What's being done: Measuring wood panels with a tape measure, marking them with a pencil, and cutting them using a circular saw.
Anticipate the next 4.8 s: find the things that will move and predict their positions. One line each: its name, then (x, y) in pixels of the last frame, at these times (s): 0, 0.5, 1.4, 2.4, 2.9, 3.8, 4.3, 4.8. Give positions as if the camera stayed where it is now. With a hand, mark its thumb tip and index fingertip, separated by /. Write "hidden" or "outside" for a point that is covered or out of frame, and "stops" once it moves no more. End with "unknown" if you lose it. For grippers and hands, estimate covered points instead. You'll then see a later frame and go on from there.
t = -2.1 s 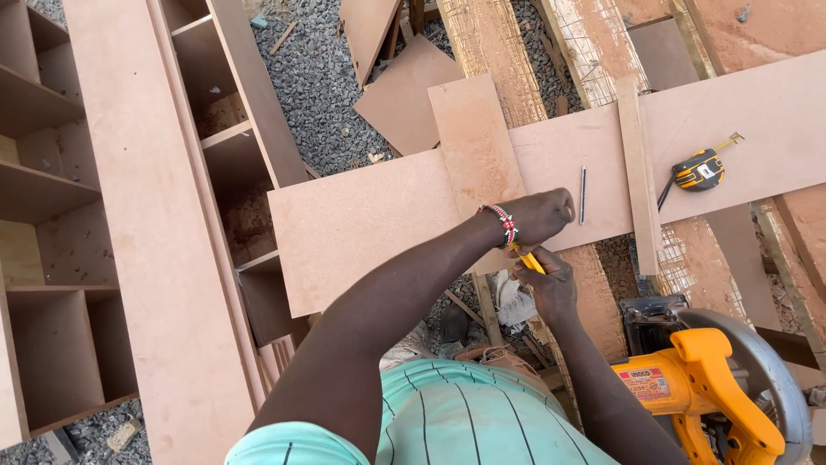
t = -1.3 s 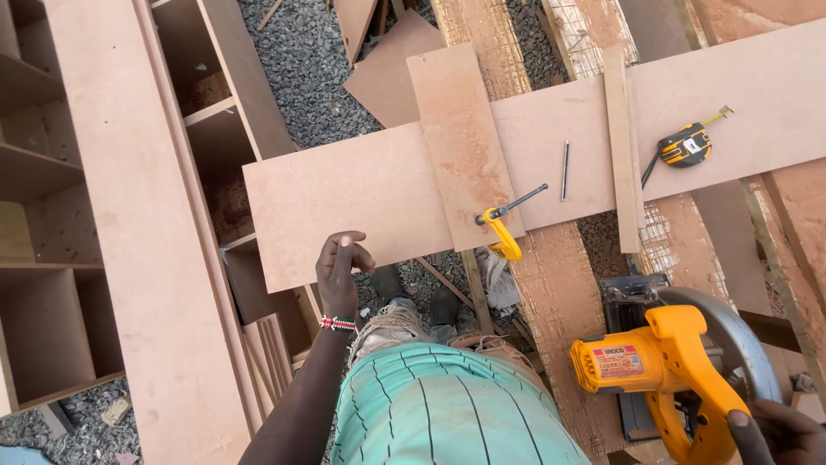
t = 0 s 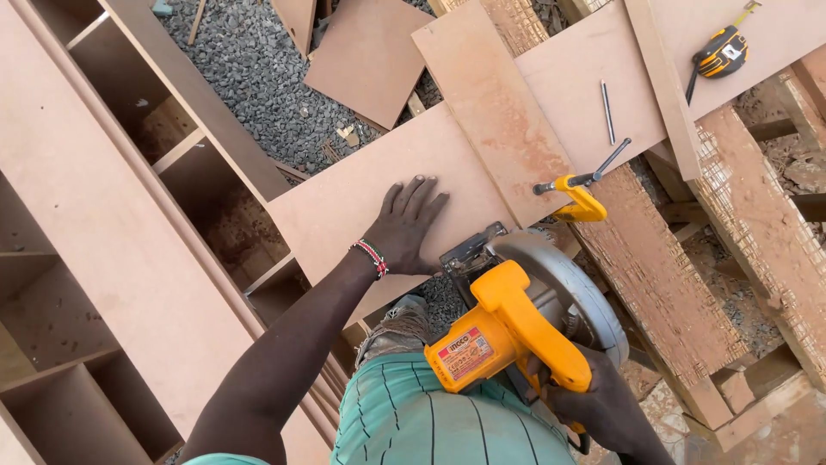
yellow circular saw: (523, 323) (516, 324) (507, 319) (490, 294) (483, 264) (439, 201) (421, 158) (410, 130)
left hand: (443, 274)/(444, 195) (451, 267)/(444, 181) (432, 234)/(393, 155) (363, 182)/(335, 181) (363, 182)/(339, 184) (363, 185)/(338, 180) (336, 199)/(340, 168) (351, 175)/(343, 160)
right hand: (549, 398)/(532, 375) (521, 391)/(517, 372) (500, 387)/(507, 353) (489, 356)/(487, 333) (480, 324)/(484, 320) (439, 254)/(448, 246) (401, 194)/(408, 188) (383, 150)/(391, 150)

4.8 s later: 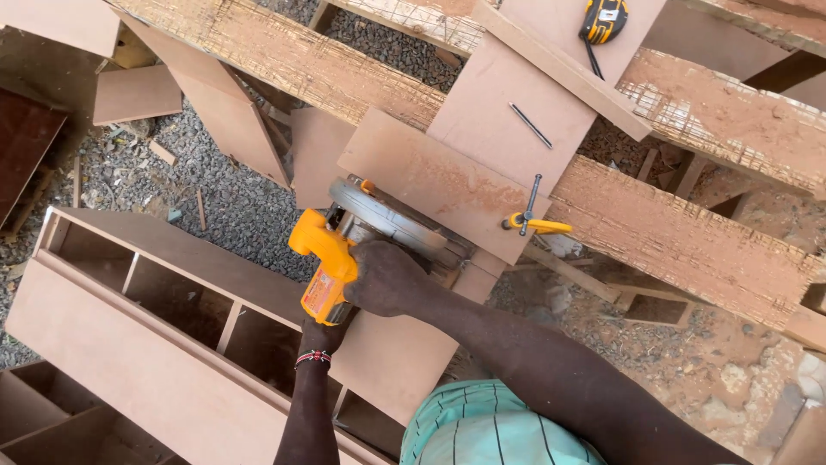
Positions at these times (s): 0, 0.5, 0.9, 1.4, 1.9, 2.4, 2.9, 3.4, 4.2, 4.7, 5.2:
yellow circular saw: (364, 248) (341, 260) (415, 355) (815, 243) (779, 198) (790, 209) stops
square MDF piece: (394, 355) (409, 360) (401, 361) (393, 363) (416, 392) (441, 417) (450, 449) (400, 411) hidden hidden hidden
left hand: (350, 289)/(339, 277) (369, 312)/(339, 293) (353, 327)/(334, 335) (351, 367)/(332, 370) (374, 409)/(365, 438) (399, 439)/outside outside (371, 430)/(362, 423) (467, 294)/(465, 282) (558, 229)/(507, 203) (526, 200)/(518, 203)
right hand: (349, 281)/(357, 273) (332, 300)/(341, 290) (485, 458)/(476, 401) outside (825, 224)/outside outside (654, 319)/(625, 310) (585, 369)/(574, 354) (527, 247)/(540, 217) (519, 229)/(503, 238) (517, 220)/(499, 212)

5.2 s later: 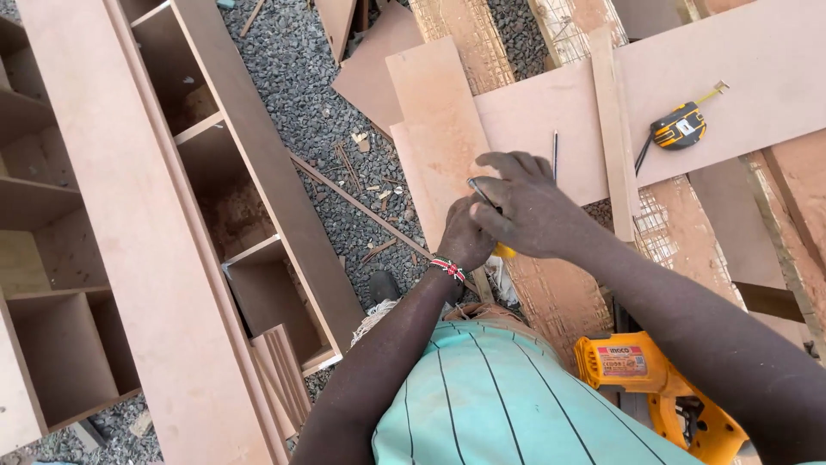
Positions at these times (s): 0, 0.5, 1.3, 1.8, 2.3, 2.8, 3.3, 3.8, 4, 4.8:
yellow C-clamp: (498, 235) (541, 240) (625, 249) (756, 280) (729, 270) stops
black and yellow tape measure: (678, 128) (678, 128) (678, 128) (678, 128) (683, 124) (786, 173) outside stops
silver pencil: (555, 155) (555, 155) (555, 155) (548, 145) (552, 153) (573, 165) (634, 127) (705, 168) (503, 152) (472, 185)
short rectangular MDF board: (439, 127) (439, 127) (439, 127) (439, 127) (439, 127) (439, 127) (439, 127) (439, 127) (446, 133) (496, 143)
thin wood strips: (613, 132) (613, 132) (613, 132) (613, 132) (613, 132) (613, 132) (628, 114) outside outside outside
left hand: (504, 213)/(497, 212) (494, 211)/(483, 217) (627, 203)/(604, 226) (556, 162)/(530, 155) (544, 169)/(535, 174) (577, 172)/(558, 175) (643, 158)/(603, 127) (716, 175)/(696, 156) (518, 165)/(493, 150) (496, 197)/(455, 173)
right hand: (482, 212)/(475, 197) (459, 245)/(462, 220) (615, 262)/(608, 257) (734, 254)/(725, 260) (679, 149)/(704, 128) (761, 183)/(781, 157) (821, 232)/outside (772, 207)/(776, 207) outside (541, 187)/(543, 212)

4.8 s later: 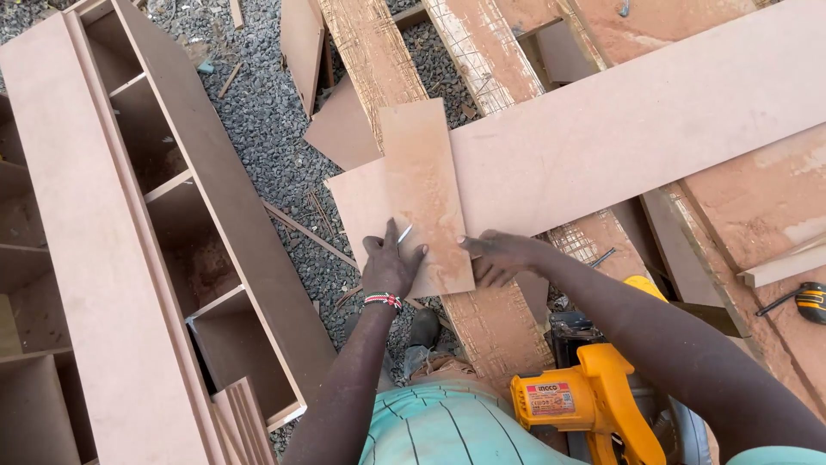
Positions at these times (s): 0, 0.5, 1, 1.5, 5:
silver pencil: (404, 235) (452, 237) (341, 263) (348, 256) hidden
long MDF panel: (587, 149) (653, 137) (577, 164) (584, 154) (115, 446)
short rectangular MDF board: (427, 194) (589, 190) outside outside hidden
left hand: (426, 245)/(391, 223) (469, 238)/(462, 212) (350, 271)/(357, 263) (364, 246)/(347, 278) unknown
right hand: (464, 235)/(478, 256) (613, 226)/(584, 222) outside (795, 361)/(793, 387) (150, 438)/(171, 422)

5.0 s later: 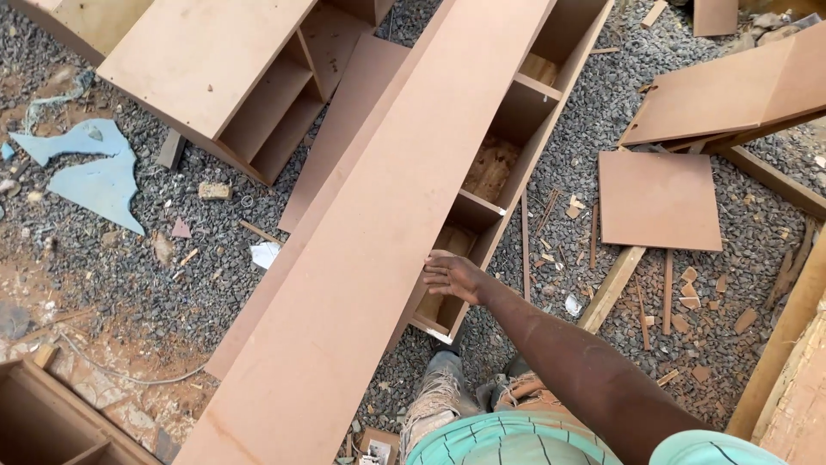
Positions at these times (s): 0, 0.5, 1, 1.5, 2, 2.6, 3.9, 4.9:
silver pencil: hidden hidden hidden (673, 351) outside hidden hidden hidden
long MDF panel: (381, 226) (437, 288) stops
right hand: (426, 259)/(422, 256) (507, 284)/(498, 284) (540, 324)/(529, 324) (707, 368)/(655, 347) outside outside outside outside

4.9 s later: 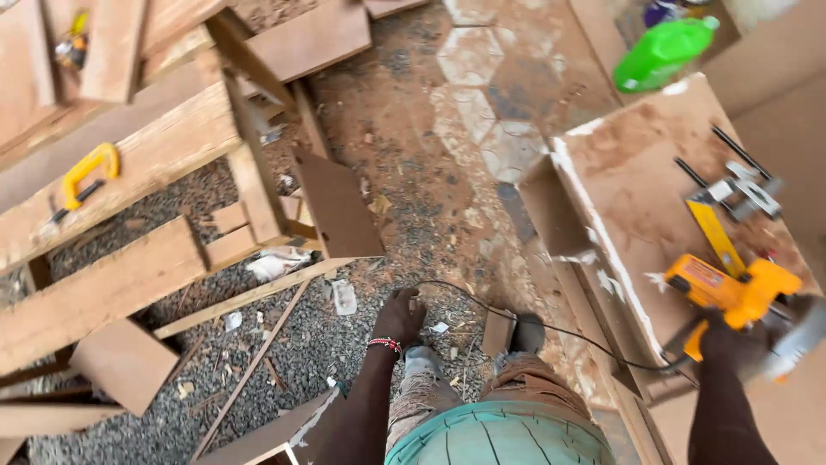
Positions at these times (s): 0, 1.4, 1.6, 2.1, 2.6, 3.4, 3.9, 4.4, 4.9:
yellow circular saw: (746, 300) hidden hidden hidden hidden (724, 322) stops
yellow C-clamp: (88, 174) (93, 172) (97, 179) (145, 178) (158, 186) (420, 320) (630, 234) (638, 199) (643, 195)
black and yellow tape measure: (71, 49) (71, 49) (73, 43) (85, 39) (82, 65) (265, 265) (490, 246) (603, 205) (608, 203)
left hand: (424, 305)/(417, 293) (127, 145)/(111, 155) (129, 145)/(119, 162) (172, 156)/(156, 173) (148, 176)/(158, 194) (431, 320)/(424, 289) (649, 212)/(616, 214) (658, 178)/(616, 173) (585, 160)/(580, 168)
right hand: (709, 307)/(735, 314) (110, 56)/(112, 58) (69, 60)/(55, 16) (72, 58)/(67, 33) (99, 76)/(54, 65) (277, 246)/(249, 273) (503, 223)/(504, 258) (614, 201)/(625, 227) (462, 230)/(457, 239)

